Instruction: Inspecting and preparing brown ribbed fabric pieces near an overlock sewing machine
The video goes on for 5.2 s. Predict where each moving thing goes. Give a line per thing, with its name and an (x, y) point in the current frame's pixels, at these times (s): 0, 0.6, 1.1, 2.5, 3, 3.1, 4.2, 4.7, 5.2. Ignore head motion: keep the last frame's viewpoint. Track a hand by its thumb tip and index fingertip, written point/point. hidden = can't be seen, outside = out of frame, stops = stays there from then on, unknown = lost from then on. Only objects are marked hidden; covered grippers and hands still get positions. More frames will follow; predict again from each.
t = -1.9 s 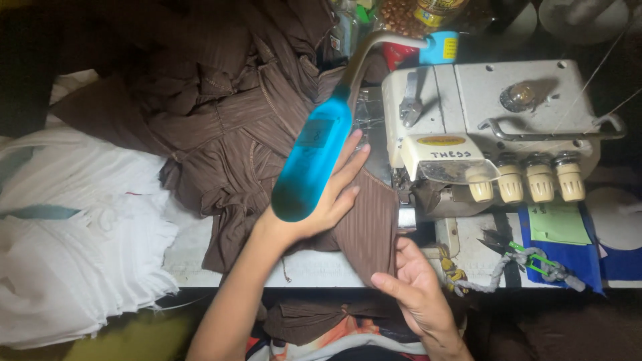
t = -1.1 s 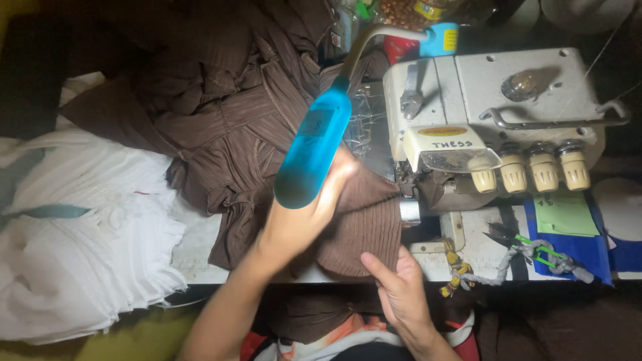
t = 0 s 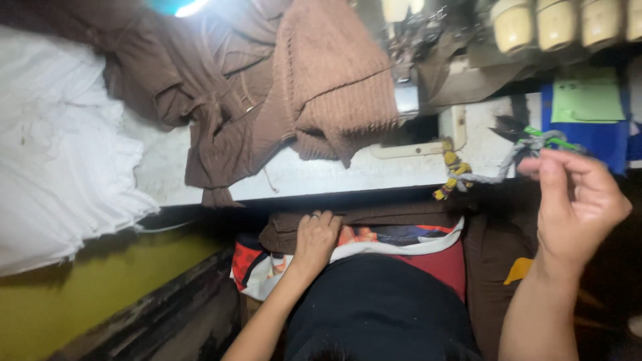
brown ribbed fabric piece: (346, 219) (377, 218) (368, 217) (341, 226) (339, 238) (338, 231) (367, 215) (410, 193) (408, 198)
green-handled thread snips: (537, 138) (526, 140) (468, 205) (388, 233) (390, 232) (388, 228) (496, 143) (517, 147) (517, 147)
left hand: (337, 225)/(337, 224) (333, 237)/(327, 239) (342, 238)/(367, 198) (316, 257)/(315, 254) (316, 230)/(324, 229) (318, 230)/(332, 202) (329, 237)/(349, 210) (345, 260)/(365, 241) (363, 252)/(377, 243)
right hand: (551, 155)/(548, 155) (521, 149)/(532, 124) (456, 206)/(462, 186) (377, 234)/(378, 215) (359, 227)/(359, 216) (359, 238)/(361, 206) (440, 174)/(471, 131) (447, 184)/(444, 166) (437, 188)/(427, 177)

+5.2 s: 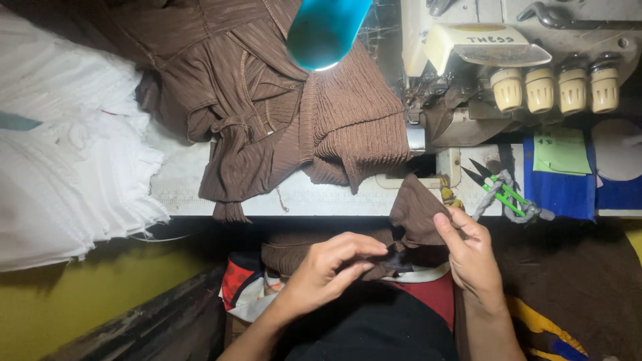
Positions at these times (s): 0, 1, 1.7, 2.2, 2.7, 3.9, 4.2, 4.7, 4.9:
brown ribbed fabric piece: (413, 223) (557, 224) (592, 313) (360, 133) (362, 85) (398, 176) (400, 174) (392, 129) (393, 131)
left hand: (375, 267)/(388, 260) (444, 260)/(449, 239) (460, 327)/(485, 311) outside (436, 184)/(422, 153) (394, 175)/(420, 171) (398, 174)/(416, 167) (371, 135)/(374, 130) (355, 131)/(348, 150)

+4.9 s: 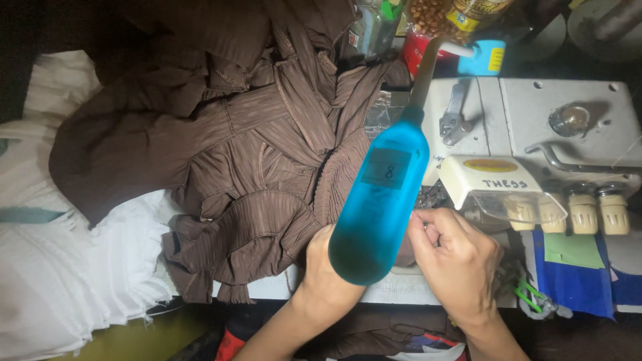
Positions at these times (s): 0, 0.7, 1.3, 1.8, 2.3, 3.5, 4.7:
brown ribbed fabric piece: (403, 241) (394, 228) (367, 215) (367, 216) (374, 203) (378, 236) (359, 211)
left hand: (365, 235)/(358, 255) (396, 165)/(401, 176) (417, 240)/(421, 231) (428, 267)/(443, 242) (422, 258)/(443, 239) (426, 320)/(420, 318) (452, 258)/(419, 251)
right hand: (421, 214)/(418, 222) (436, 249)/(417, 209) (439, 240)/(434, 215) (438, 273)/(445, 279) (413, 291)/(407, 268) (420, 318)/(420, 283) (425, 309)/(424, 315)

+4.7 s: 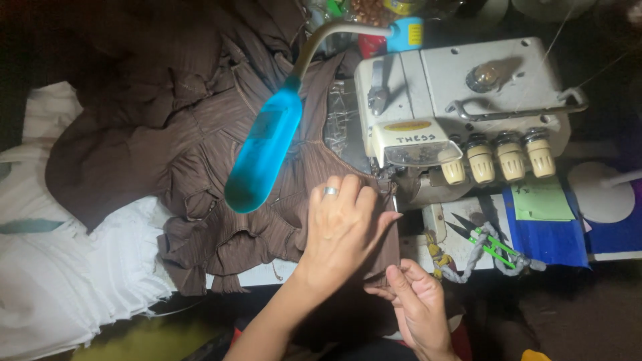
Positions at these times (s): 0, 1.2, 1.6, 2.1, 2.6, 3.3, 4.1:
brown ribbed fabric piece: (316, 186) (340, 207) (336, 196) (336, 189) (330, 193) (324, 149) (313, 178)
left hand: (396, 213)/(364, 210) (386, 283)/(391, 273) (371, 248)/(389, 234) (360, 219)/(363, 216) (347, 161)/(353, 163) (351, 215)/(366, 195) (363, 199)/(356, 180)
right hand: (391, 270)/(390, 275) (411, 263)/(392, 261) (390, 274)/(384, 268) (389, 264)/(390, 274) (383, 215)/(393, 242) (387, 197)/(393, 231) (356, 247)/(360, 256)

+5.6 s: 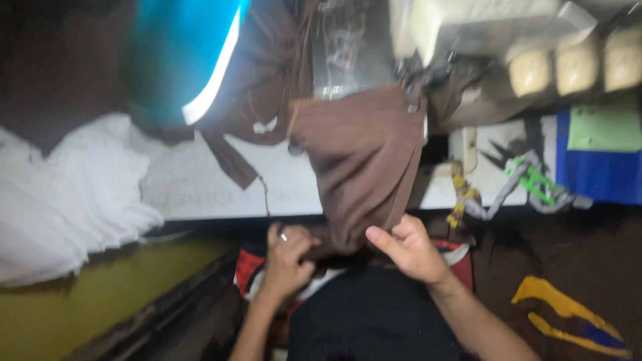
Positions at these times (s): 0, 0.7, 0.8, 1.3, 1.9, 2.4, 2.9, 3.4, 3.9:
brown ribbed fabric piece: (361, 160) (364, 160) (364, 166) (359, 181) (353, 210) (343, 211) (353, 185) (341, 174) (333, 181)
left hand: (308, 257)/(314, 248) (325, 314)/(311, 280) (326, 310)/(319, 274) (289, 336)/(301, 313) (229, 331)/(232, 320) (263, 270)/(231, 252) (359, 291)/(343, 261) (271, 172)/(285, 165) (334, 244)/(335, 229)
right hand: (372, 235)/(364, 226) (346, 279)/(347, 274) (350, 285)/(351, 282) (375, 350)/(367, 311) (420, 295)/(415, 258) (404, 250)/(404, 247) (368, 254)/(373, 212) (401, 204)/(411, 197) (351, 218)/(360, 206)

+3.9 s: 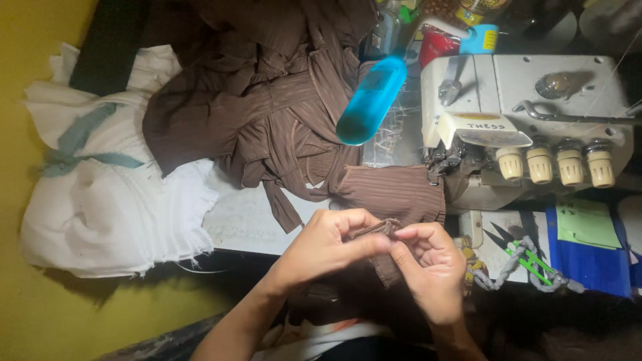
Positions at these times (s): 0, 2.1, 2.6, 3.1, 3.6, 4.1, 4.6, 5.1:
brown ribbed fabric piece: (386, 211) (394, 213) (391, 220) (393, 214) (390, 227) (388, 222) (398, 220) (398, 216)
left hand: (389, 244)/(386, 240) (302, 14)/(300, 13) (373, 266)/(372, 265) (344, 249)/(340, 244) (425, 332)/(424, 309) (400, 291)/(406, 280) (422, 289)/(431, 280) (451, 296)/(441, 288)
right hand: (392, 244)/(400, 236) (390, 311)/(392, 319) (373, 314)/(379, 298) (390, 263)/(427, 242) (367, 322)/(374, 328) (414, 295)/(414, 289) (406, 297)/(404, 277) (425, 287)/(408, 280)

